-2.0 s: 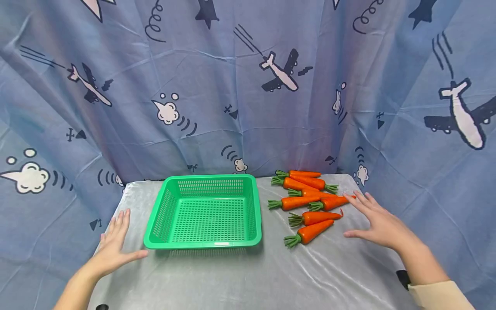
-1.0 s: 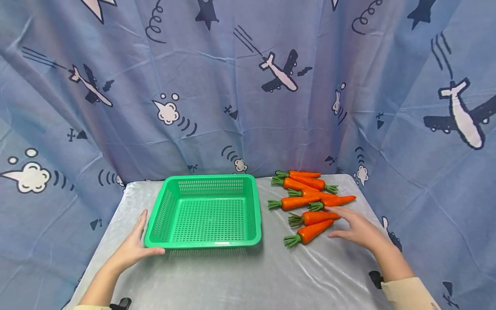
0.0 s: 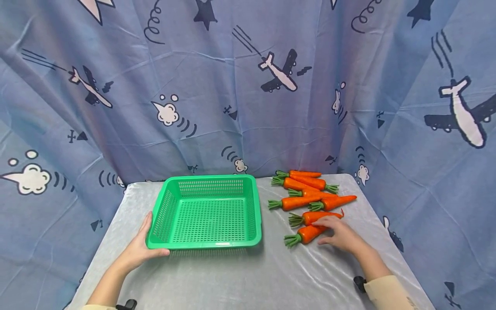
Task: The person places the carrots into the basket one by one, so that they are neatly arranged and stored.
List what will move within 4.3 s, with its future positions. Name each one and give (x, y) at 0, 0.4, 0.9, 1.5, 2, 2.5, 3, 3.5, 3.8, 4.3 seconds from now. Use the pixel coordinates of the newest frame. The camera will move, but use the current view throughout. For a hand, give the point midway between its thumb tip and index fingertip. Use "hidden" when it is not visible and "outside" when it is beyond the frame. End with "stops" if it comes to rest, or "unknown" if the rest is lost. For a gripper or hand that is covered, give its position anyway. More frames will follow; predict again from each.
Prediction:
orange carrot with green top: (312, 232) (312, 234) (311, 233) (309, 216) (304, 206) (294, 197) (283, 194) (269, 188) (260, 184) (241, 179)
right hand: (322, 232) (320, 234) (319, 231) (317, 215) (313, 206) (302, 198) (292, 194) (277, 188) (268, 185) (250, 180)

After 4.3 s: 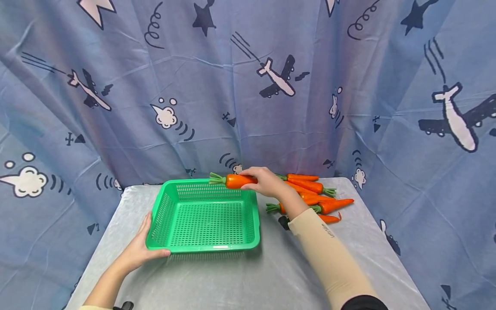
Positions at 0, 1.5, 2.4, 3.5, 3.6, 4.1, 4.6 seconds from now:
orange carrot with green top: (239, 182) (206, 199) (208, 204) (213, 202) stops
right hand: (248, 182) (213, 200) (217, 204) (216, 179) (217, 177) (230, 173) (250, 176)

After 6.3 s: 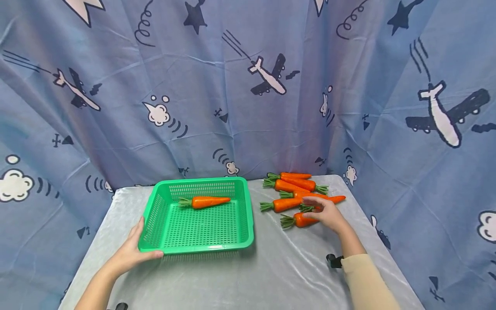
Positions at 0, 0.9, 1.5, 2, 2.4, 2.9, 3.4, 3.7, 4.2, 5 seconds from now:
orange carrot with curled tip: (308, 220) (305, 221) (301, 211) (290, 199) (277, 192) (260, 185) (235, 180) (218, 181) (201, 193) (202, 208)
right hand: (311, 205) (306, 219) (303, 210) (292, 198) (280, 190) (264, 185) (237, 180) (221, 182) (204, 194) (205, 208)

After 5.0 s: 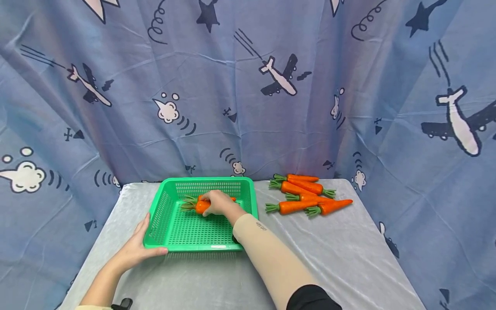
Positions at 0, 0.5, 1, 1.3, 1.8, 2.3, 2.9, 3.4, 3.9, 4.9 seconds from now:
right hand: (210, 208) (213, 211) (211, 200) (212, 189) (225, 183) (251, 181) (290, 186) (314, 192) (331, 200) (332, 213)

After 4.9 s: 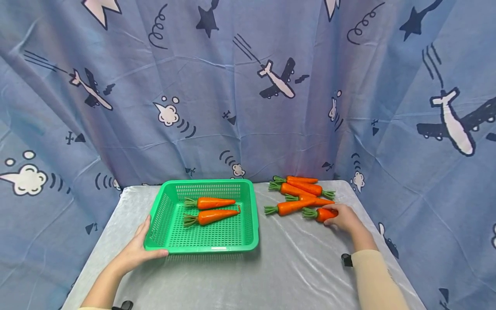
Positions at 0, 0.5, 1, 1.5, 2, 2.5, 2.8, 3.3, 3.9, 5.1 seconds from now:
orange carrot with green top: (329, 215) (322, 201) (304, 192) (284, 186) (264, 184) (242, 183) (229, 184) (212, 195) (211, 204) (220, 213)
right hand: (331, 214) (324, 200) (306, 190) (287, 184) (267, 184) (246, 183) (233, 184) (216, 195) (215, 204) (227, 182)

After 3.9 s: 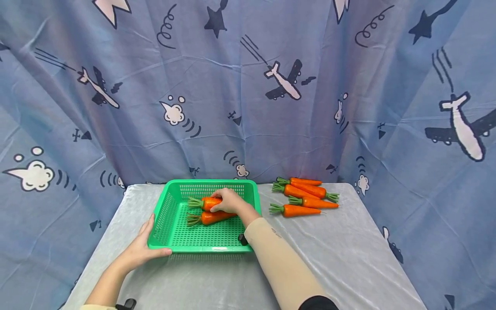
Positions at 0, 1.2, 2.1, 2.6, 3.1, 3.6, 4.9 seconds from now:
orange carrot with green top: (215, 204) (224, 213) stops
orange carrot with green top: (297, 210) (297, 210) (297, 210) (297, 210) (297, 211) (296, 210) (281, 186)
right hand: (219, 204) (232, 182) (271, 184) (288, 194) (295, 204) (295, 209) (280, 185)

